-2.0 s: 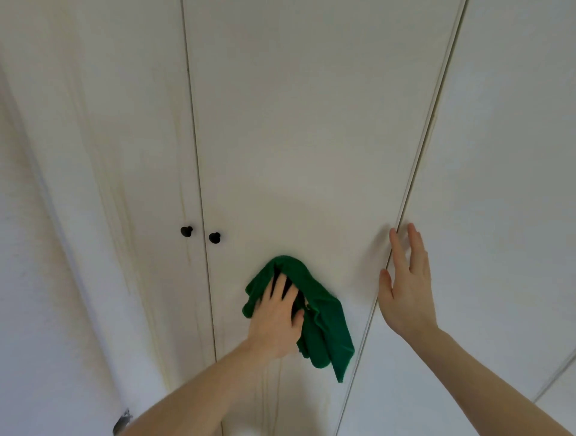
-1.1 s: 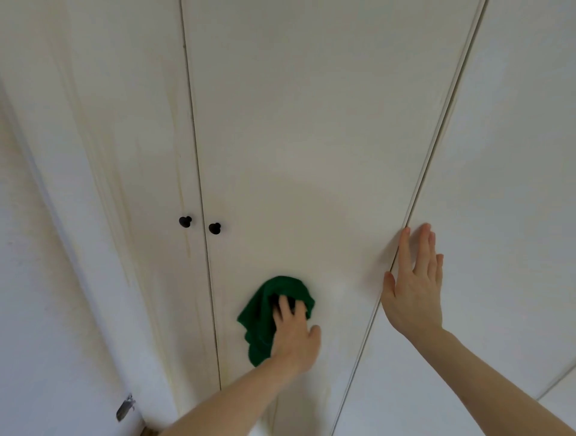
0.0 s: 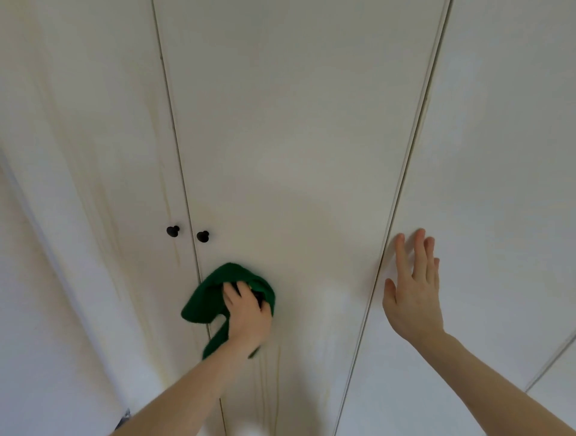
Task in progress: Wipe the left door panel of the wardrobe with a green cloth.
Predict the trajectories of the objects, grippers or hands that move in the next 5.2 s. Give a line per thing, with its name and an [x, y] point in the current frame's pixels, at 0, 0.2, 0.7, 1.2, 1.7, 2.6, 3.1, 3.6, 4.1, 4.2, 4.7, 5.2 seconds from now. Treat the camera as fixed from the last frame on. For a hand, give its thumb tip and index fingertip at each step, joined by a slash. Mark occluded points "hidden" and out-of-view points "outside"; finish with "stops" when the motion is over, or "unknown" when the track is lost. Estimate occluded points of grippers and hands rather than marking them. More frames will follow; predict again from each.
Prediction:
green cloth: [227, 298] [272, 311] [338, 329] [220, 301] [262, 318] [254, 314] [224, 316] [299, 338] [331, 319] [327, 315] [341, 345] [356, 327]
left hand: [262, 300]/[240, 282] [307, 319]/[281, 296] [335, 351]/[348, 309] [239, 310]/[235, 277] [287, 336]/[279, 297] [263, 333]/[262, 287] [255, 333]/[241, 294] [297, 354]/[306, 312] [308, 334]/[331, 308] [313, 336]/[331, 316] [245, 267]/[263, 253] [204, 237]/[208, 237]
right hand: [398, 285]/[405, 237] [399, 287]/[405, 237] [402, 286]/[405, 239] [387, 291]/[396, 241] [391, 291]/[395, 242] [397, 291]/[396, 243] [395, 293]/[396, 243] [367, 345]/[359, 314] [331, 338]/[359, 312] [314, 348]/[347, 318] [375, 322]/[364, 303] [385, 300]/[382, 285]

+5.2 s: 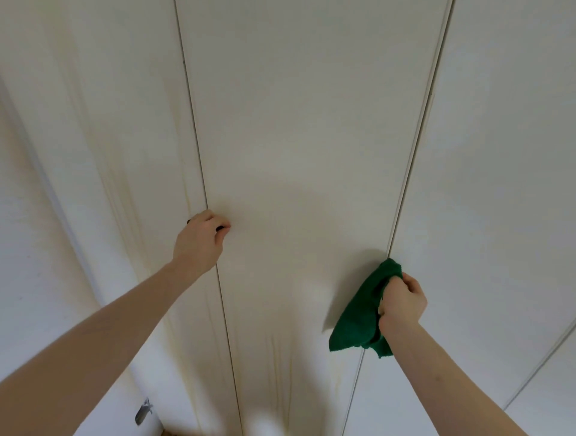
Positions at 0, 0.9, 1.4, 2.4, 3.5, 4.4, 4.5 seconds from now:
green cloth: [367, 310] [309, 300] [232, 303] [332, 342] [302, 340] [253, 320] [237, 321]
left hand: [223, 229]/[226, 229] [260, 165]/[249, 127] stops
right hand: [394, 285]/[391, 271] [280, 292]/[277, 277] [212, 306]/[210, 290] [309, 329]/[311, 338] [286, 346]/[293, 346] [231, 331]/[239, 330] [218, 331]/[225, 331]

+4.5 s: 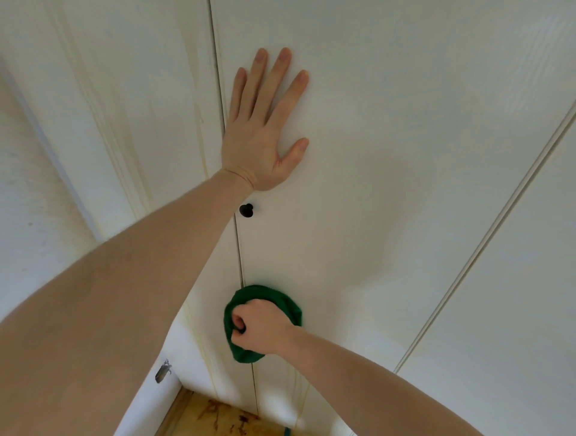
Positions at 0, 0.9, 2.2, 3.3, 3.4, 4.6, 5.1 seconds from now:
green cloth: [259, 319] [392, 383] [316, 322] [313, 352] [290, 345] [347, 373] [244, 351]
left hand: [304, 128]/[293, 72] [304, 132]/[294, 75] [291, 312]/[290, 306] [318, 361]/[301, 345] [297, 353]/[276, 341] [358, 385]/[372, 369] [255, 346]/[250, 328]
right hand: [237, 330]/[245, 330] [376, 374]/[384, 378] [389, 330]/[405, 340] [382, 347]/[391, 362] [380, 347]/[389, 361] [400, 376]/[416, 337] [398, 378]/[419, 336]

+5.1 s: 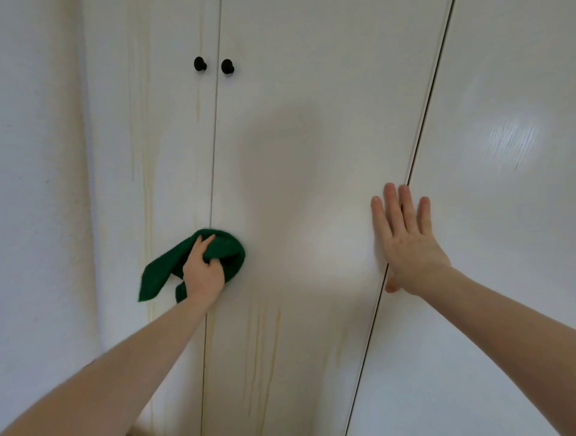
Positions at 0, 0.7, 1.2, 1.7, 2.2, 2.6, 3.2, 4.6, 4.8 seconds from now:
green cloth: [198, 261] [325, 332] [233, 296] [227, 298] [324, 325] [275, 315] [215, 306] [289, 397] [309, 389]
left hand: [211, 256]/[211, 236] [347, 351]/[355, 313] [238, 279]/[237, 252] [251, 289]/[236, 264] [358, 351]/[369, 311] [279, 311]/[286, 274] [240, 294]/[217, 286] [312, 397]/[326, 387] [292, 364]/[304, 354]

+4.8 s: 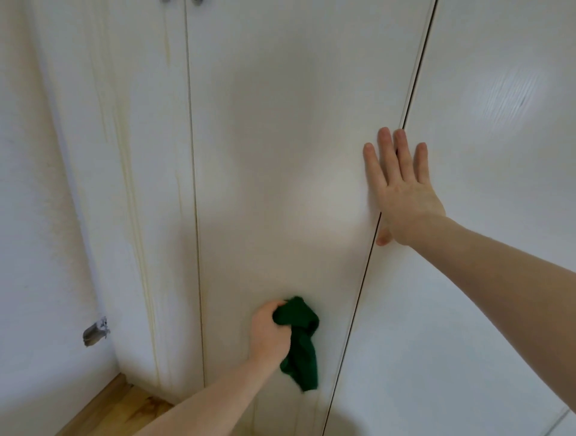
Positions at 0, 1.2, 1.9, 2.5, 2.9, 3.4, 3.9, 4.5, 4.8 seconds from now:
green cloth: [300, 338] [296, 303] [206, 257] [233, 280] [277, 308] [214, 318] [238, 327] [324, 359] [278, 345]
left hand: [284, 317]/[295, 307] [312, 298]/[299, 287] [218, 225]/[201, 213] [263, 271]/[239, 257] [274, 292]/[264, 273] [221, 299]/[200, 290] [252, 313]/[237, 300] [336, 353]/[335, 338] [265, 320]/[264, 309]
right hand: [373, 245]/[379, 139] [371, 246]/[379, 138] [371, 245]/[380, 138] [372, 244]/[379, 141] [340, 301]/[339, 261] [320, 362]/[317, 337] [317, 367]/[313, 346] [367, 380]/[356, 366] [350, 373]/[339, 360]

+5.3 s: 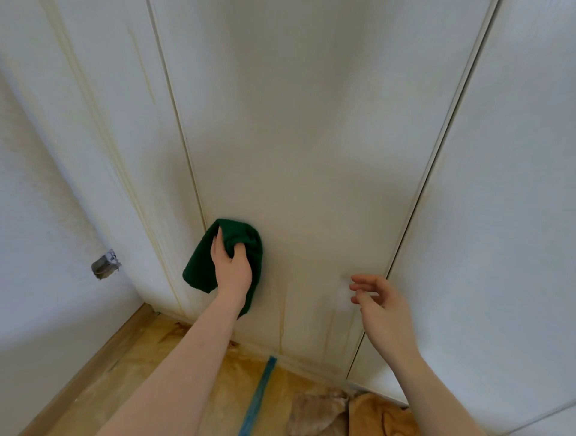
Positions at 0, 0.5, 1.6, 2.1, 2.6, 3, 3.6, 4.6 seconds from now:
green cloth: [226, 259] [294, 284] [236, 248] [262, 270] [364, 299] [346, 289] [224, 269] [362, 333]
left hand: [238, 237]/[221, 224] [303, 267]/[290, 268] [245, 238]/[225, 225] [282, 261]/[257, 247] [386, 305]/[386, 278] [336, 271]/[327, 249] [227, 257]/[214, 250] [362, 313]/[355, 309]
right hand: [362, 294]/[351, 281] [404, 306]/[389, 290] [394, 307]/[378, 289] [392, 306]/[376, 288] [419, 317]/[405, 297] [413, 318]/[398, 297] [376, 307]/[361, 291] [409, 313]/[396, 299]

